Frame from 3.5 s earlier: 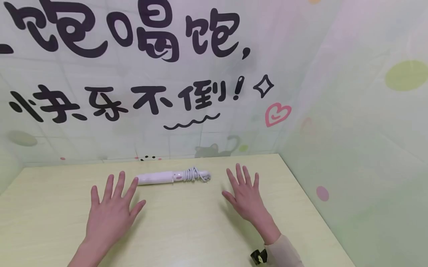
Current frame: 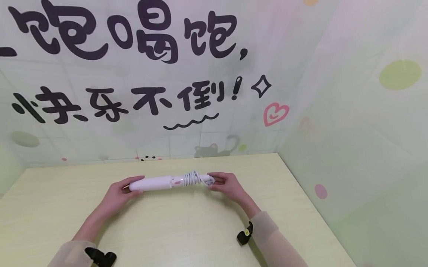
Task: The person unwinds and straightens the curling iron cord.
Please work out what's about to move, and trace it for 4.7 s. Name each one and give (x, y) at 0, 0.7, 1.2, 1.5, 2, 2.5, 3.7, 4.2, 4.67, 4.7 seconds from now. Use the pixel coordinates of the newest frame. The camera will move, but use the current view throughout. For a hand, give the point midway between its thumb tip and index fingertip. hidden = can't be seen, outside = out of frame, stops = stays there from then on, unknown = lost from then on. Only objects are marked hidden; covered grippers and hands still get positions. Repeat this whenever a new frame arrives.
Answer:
white and pink curling iron with cord: (171, 182) (172, 182) (171, 183) (171, 183) (172, 184) (168, 182) (164, 182) (159, 182) stops
left hand: (138, 184) (135, 184) (137, 185) (138, 184) (138, 185) (133, 186) (128, 186) (122, 186) stops
right hand: (202, 181) (208, 181) (208, 183) (208, 182) (209, 181) (211, 178) (214, 180) (229, 180) (228, 185) (228, 185)

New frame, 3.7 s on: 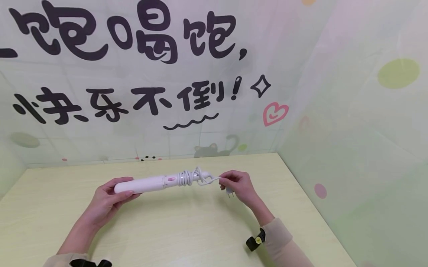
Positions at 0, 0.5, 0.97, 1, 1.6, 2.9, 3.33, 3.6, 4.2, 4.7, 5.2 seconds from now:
white and pink curling iron with cord: (164, 182) (159, 182) (159, 182) (159, 182) (159, 182) (162, 186) (162, 186) (161, 185) (150, 184) stops
left hand: (128, 186) (122, 185) (122, 185) (122, 185) (122, 186) (124, 188) (125, 189) (124, 187) (111, 189) stops
right hand: (214, 179) (229, 180) (228, 185) (228, 185) (224, 182) (205, 183) (210, 186) (212, 187) (226, 179) (225, 185) (220, 187)

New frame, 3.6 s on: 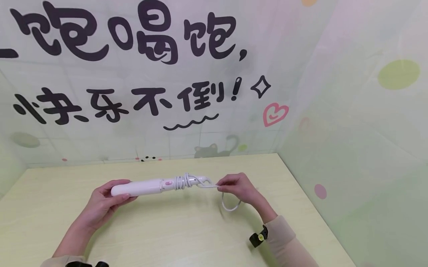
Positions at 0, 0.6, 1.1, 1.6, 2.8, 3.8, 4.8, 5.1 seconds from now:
white and pink curling iron with cord: (161, 185) (150, 184) (151, 183) (151, 183) (151, 187) (145, 189) (150, 188) (150, 188)
left hand: (124, 188) (112, 190) (112, 189) (111, 189) (113, 190) (104, 192) (110, 192) (111, 191)
right hand: (212, 187) (226, 179) (225, 186) (220, 188) (206, 192) (223, 189) (199, 184) (193, 186)

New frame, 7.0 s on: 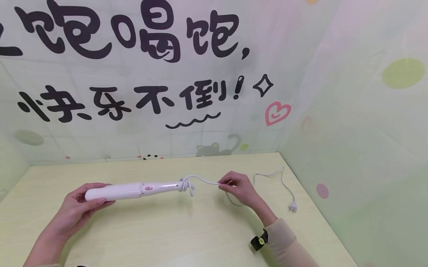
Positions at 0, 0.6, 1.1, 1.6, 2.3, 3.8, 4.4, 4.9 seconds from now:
white and pink curling iron with cord: (142, 190) (145, 191) (147, 192) (147, 193) (140, 191) (123, 191) (128, 195) (130, 195)
left hand: (100, 192) (104, 193) (107, 193) (106, 194) (100, 193) (77, 195) (86, 197) (88, 197)
right hand: (214, 185) (206, 184) (188, 184) (183, 188) (192, 188) (204, 190) (194, 191) (186, 195)

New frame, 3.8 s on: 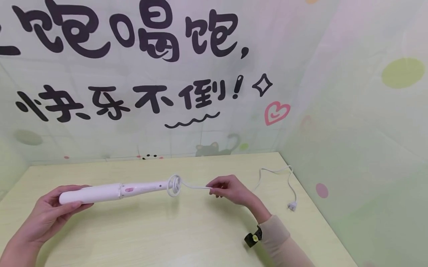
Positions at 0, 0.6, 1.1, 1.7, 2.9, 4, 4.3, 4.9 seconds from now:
white and pink curling iron with cord: (122, 191) (127, 195) (129, 195) (124, 196) (114, 191) stops
left hand: (76, 195) (84, 197) (86, 197) (80, 198) (67, 195) (63, 194) (66, 194) (67, 193)
right hand: (203, 189) (193, 191) (186, 195) (194, 190) (208, 185) (203, 190) (192, 192) (178, 198)

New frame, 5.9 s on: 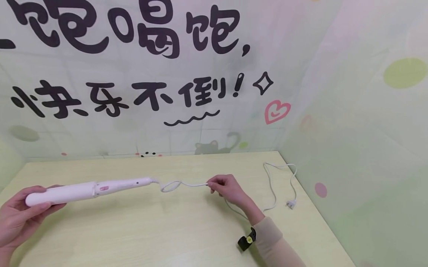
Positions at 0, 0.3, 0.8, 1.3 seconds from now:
white and pink curling iron with cord: (96, 189) (92, 189) (86, 190) (79, 194)
left hand: (43, 195) (37, 197) (31, 198) (23, 202)
right hand: (202, 184) (206, 184) (209, 189) (207, 193)

